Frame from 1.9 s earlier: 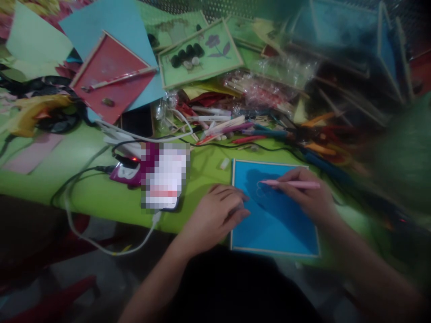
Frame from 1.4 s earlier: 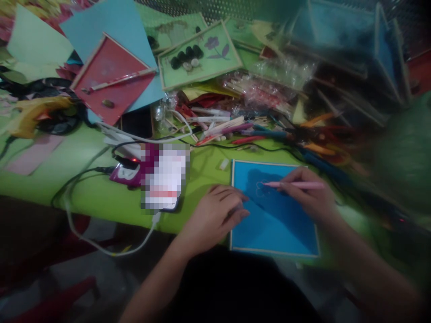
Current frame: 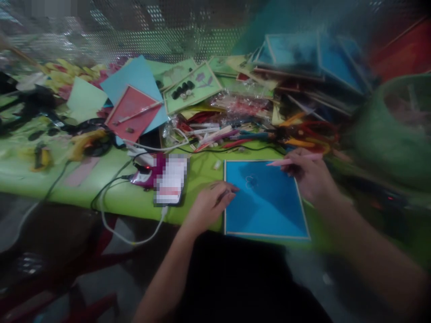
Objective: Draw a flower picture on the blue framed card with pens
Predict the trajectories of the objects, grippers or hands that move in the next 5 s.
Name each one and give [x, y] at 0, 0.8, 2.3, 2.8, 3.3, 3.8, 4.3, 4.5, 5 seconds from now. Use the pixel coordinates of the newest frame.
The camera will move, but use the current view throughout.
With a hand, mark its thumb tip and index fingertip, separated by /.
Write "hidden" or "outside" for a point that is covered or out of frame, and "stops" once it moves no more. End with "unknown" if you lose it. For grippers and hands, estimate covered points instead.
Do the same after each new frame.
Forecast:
pink pen: [295, 160] [277, 171] [278, 172] [278, 173] [278, 173] [277, 176] [278, 177] [277, 178] [274, 176]
right hand: [286, 153]/[292, 163] [262, 172]/[270, 173] [263, 172]/[272, 176] [263, 173]/[272, 176] [263, 173]/[272, 176] [264, 177]/[271, 178] [264, 178]/[271, 180] [263, 178]/[271, 180] [259, 176]/[268, 179]

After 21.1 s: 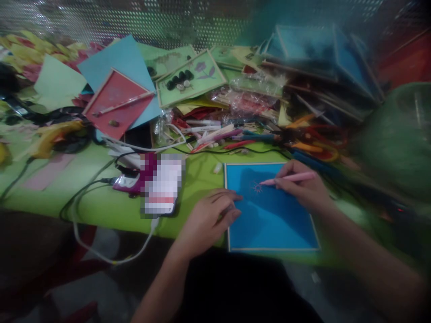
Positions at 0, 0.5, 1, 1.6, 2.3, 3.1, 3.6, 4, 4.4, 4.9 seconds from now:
pink pen: [288, 179] [285, 180] [288, 177] [338, 165] [328, 167] [323, 172] [316, 178] [317, 171] [307, 173] [284, 185]
left hand: [241, 210]/[234, 216] [241, 210]/[234, 217] [240, 209]/[234, 217] [219, 191]/[219, 195] [210, 176]/[215, 162] [232, 219]/[237, 209] [235, 213]/[239, 202] [230, 209]/[234, 199] [235, 210]/[236, 196] [234, 210]/[237, 198]
right hand: [271, 177]/[279, 181] [269, 178]/[277, 181] [272, 176]/[280, 180] [317, 160]/[326, 165] [312, 163]/[319, 166] [311, 166]/[312, 170] [309, 175]/[307, 174] [309, 165]/[308, 170] [300, 167]/[297, 169] [270, 183]/[278, 185]

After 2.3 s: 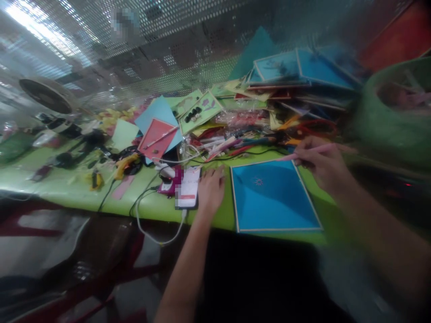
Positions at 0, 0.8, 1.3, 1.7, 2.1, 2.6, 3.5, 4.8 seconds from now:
pink pen: [306, 153] [301, 158] [296, 163] [301, 158] [294, 161] [277, 174] [278, 176] [280, 182]
left hand: [221, 178]/[223, 167] [240, 209]/[243, 200] [242, 203]/[245, 195] [237, 200]/[240, 192] stops
right hand: [293, 153]/[300, 154] [291, 155]/[294, 158] [290, 162]/[289, 162] [294, 155]/[294, 159] [287, 158]/[287, 160] [265, 175]/[273, 176] [266, 175]/[274, 178] [268, 182]/[277, 185]

